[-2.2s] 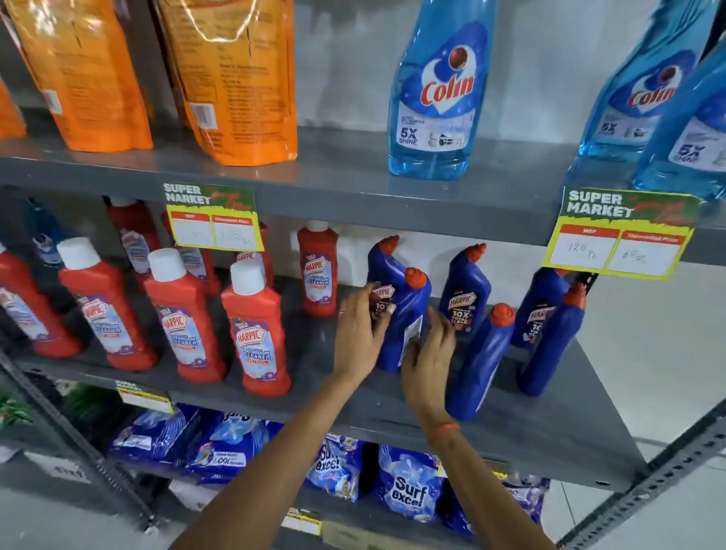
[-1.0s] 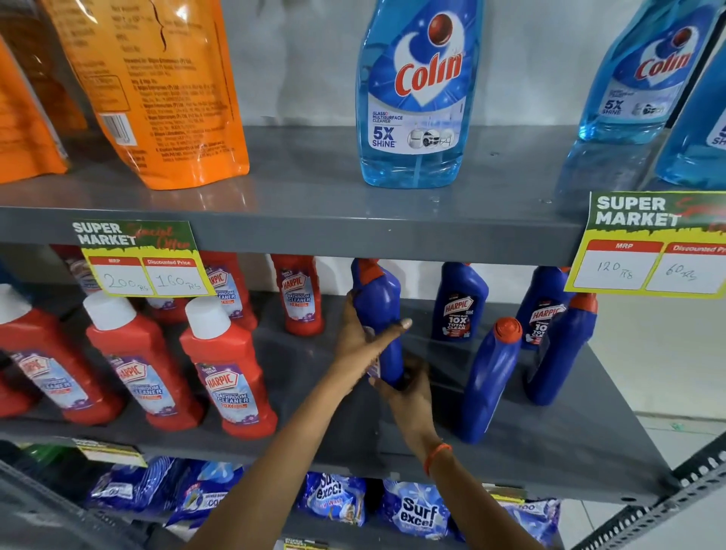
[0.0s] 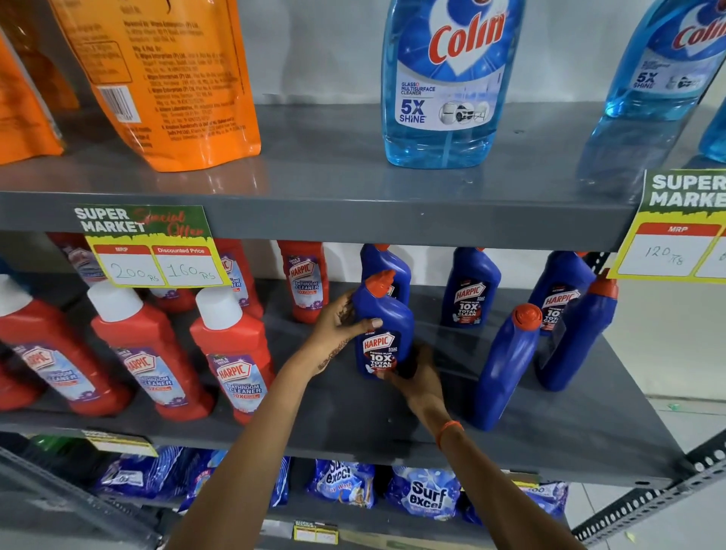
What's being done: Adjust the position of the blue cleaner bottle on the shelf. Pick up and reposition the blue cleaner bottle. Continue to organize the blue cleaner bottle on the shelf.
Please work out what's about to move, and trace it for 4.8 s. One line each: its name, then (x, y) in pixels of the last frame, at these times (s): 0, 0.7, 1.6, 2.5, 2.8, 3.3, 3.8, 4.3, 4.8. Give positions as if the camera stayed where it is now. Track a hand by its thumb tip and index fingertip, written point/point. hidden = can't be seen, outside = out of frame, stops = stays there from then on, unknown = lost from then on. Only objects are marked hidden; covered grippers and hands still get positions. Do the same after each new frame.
blue Harpic bottle: (507, 366) (507, 366) (512, 351) (495, 336) (495, 324) stops
blue Harpic bottle: (577, 335) (577, 335) (577, 335) (577, 335) (577, 335) (577, 335) (588, 338) (604, 326) (608, 348)
left hand: (381, 325)/(377, 295) (479, 360)/(480, 329) (538, 362)/(507, 332) (512, 331)/(499, 303) (503, 326)/(490, 286) (489, 317)/(464, 283) (578, 339)/(574, 300) (643, 313)/(597, 292) (638, 338)/(616, 313)
right hand: (378, 371)/(403, 349) (471, 391)/(524, 372) (483, 402)/(510, 374) (475, 397)/(514, 354) (482, 371)/(507, 345) (517, 376)/(525, 358) (559, 361)/(581, 351) (573, 368)/(617, 331) (606, 375)/(617, 343)

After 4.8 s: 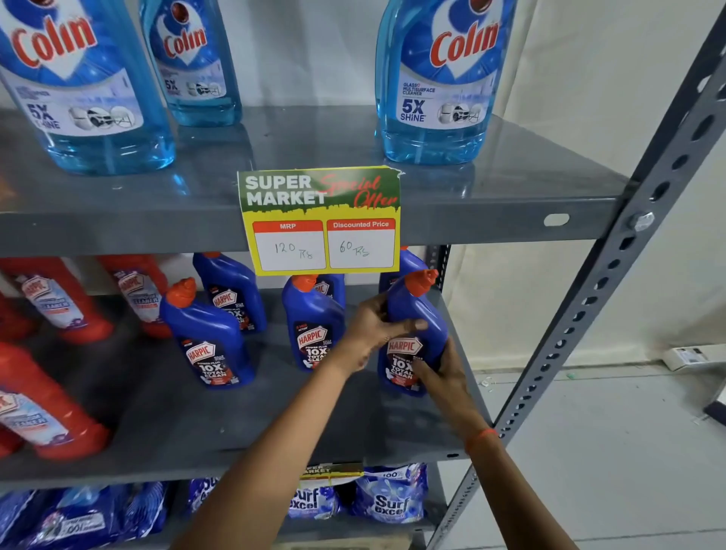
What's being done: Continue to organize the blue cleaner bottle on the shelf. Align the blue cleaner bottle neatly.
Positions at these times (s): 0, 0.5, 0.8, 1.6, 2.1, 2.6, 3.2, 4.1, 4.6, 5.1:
blue Harpic bottle: (208, 340) (208, 340) (208, 340) (208, 340) (208, 340) (208, 340) (208, 340) (208, 340) (215, 332) (191, 380)
blue Harpic bottle: (313, 324) (313, 324) (313, 324) (313, 324) (313, 324) (316, 333) (324, 381) stops
blue Harpic bottle: (413, 335) (417, 338) (426, 351) (440, 378) stops
left hand: (424, 323)/(415, 301) (416, 363)/(406, 344) (416, 397)/(404, 376) (430, 430)/(396, 379) (310, 360)/(285, 333) (311, 371)/(302, 354) (311, 428)/(304, 407) (208, 358)/(164, 321) (199, 361)/(202, 351) (169, 415)/(176, 404)
right hand: (412, 360)/(424, 329) (434, 371)/(427, 346) (447, 389)/(437, 369) (444, 431)/(446, 415) (339, 371)/(345, 353) (331, 382)/(343, 358) (335, 438)/(345, 410) (214, 364)/(211, 326) (228, 379)/(242, 356) (210, 434)/(227, 403)

